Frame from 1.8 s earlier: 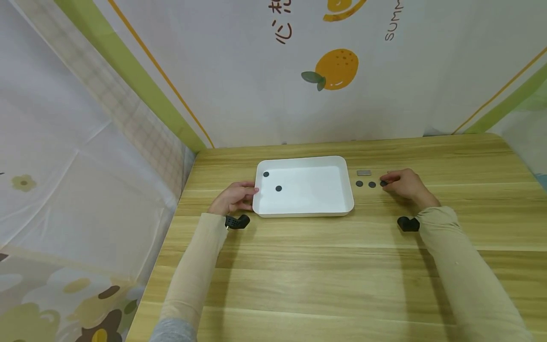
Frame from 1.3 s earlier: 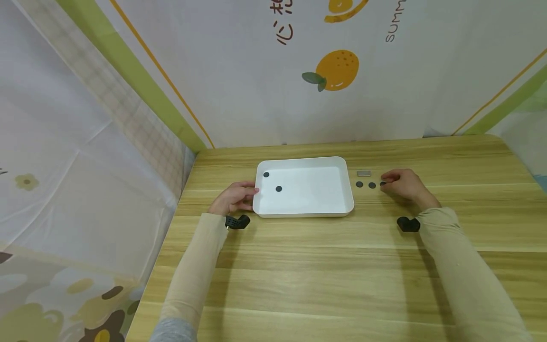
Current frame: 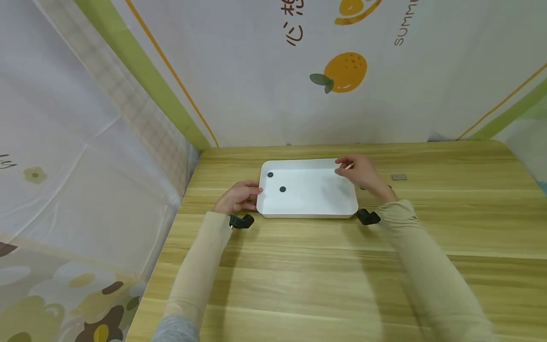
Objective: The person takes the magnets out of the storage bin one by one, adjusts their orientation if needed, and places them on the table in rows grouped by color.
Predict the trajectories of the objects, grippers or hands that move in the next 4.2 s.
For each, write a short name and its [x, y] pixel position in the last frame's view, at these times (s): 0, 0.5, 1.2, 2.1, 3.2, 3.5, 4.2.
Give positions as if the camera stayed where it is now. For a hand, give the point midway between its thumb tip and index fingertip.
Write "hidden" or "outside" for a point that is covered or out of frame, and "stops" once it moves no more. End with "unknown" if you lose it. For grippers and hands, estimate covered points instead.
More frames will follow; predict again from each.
right hand: [332, 168] [302, 180] [287, 193] [280, 192] [289, 197] stops

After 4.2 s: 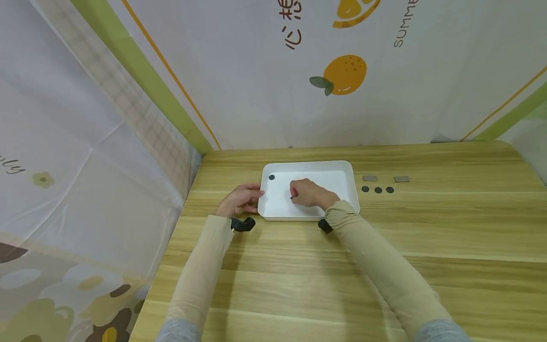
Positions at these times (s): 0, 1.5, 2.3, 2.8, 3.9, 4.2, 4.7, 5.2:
round black magnet: [292, 198] [304, 190] [311, 185] [313, 181] [327, 176] [333, 176] [348, 176] [360, 174]
right hand: [290, 199] [298, 194] [305, 188] [308, 184] [321, 180] [328, 179] [342, 179] [354, 175]

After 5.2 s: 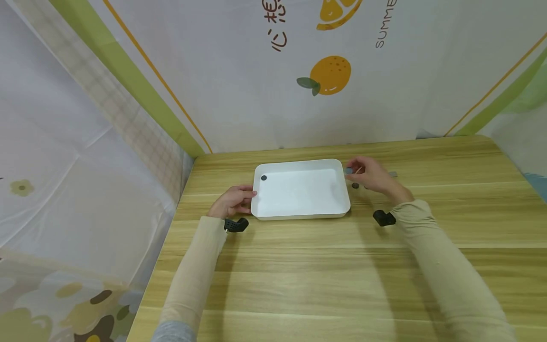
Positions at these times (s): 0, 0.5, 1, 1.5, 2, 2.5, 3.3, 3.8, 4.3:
round black magnet: [349, 171] [367, 170] [383, 170] [391, 175] [392, 181] [391, 184] stops
right hand: [343, 173] [360, 171] [377, 171] [384, 175] [386, 181] stops

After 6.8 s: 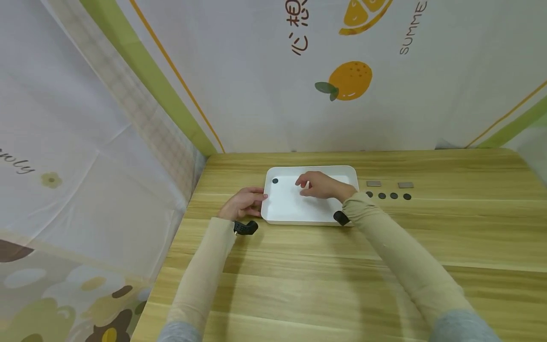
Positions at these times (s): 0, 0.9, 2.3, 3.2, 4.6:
round black magnet: [275, 181] [274, 181] [282, 191] [285, 194] [288, 198]
right hand: [295, 190] [275, 188] [281, 194] [282, 196] [286, 199]

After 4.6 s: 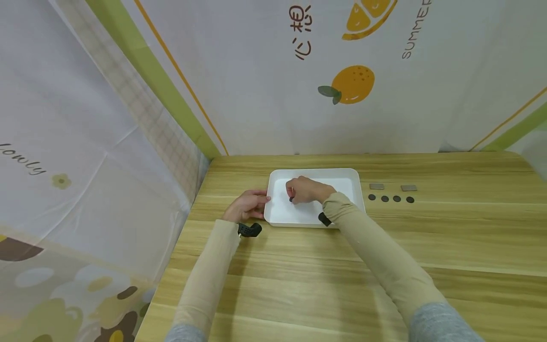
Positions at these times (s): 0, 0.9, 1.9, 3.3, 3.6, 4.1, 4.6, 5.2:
round black magnet: [291, 199] [303, 195] [318, 184] [355, 171] [366, 171] [384, 171] [403, 177] [416, 185]
right hand: [289, 201] [299, 199] [312, 189] [349, 173] [360, 172] [378, 173] [396, 178] [409, 186]

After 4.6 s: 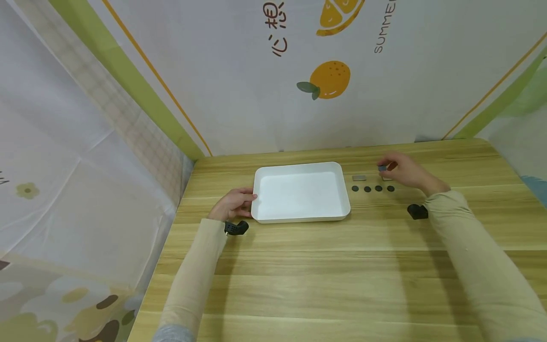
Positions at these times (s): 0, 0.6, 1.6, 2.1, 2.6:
round black magnet: [382, 168] [395, 175] [403, 185] stops
right hand: [376, 169] [388, 177] [398, 185] stops

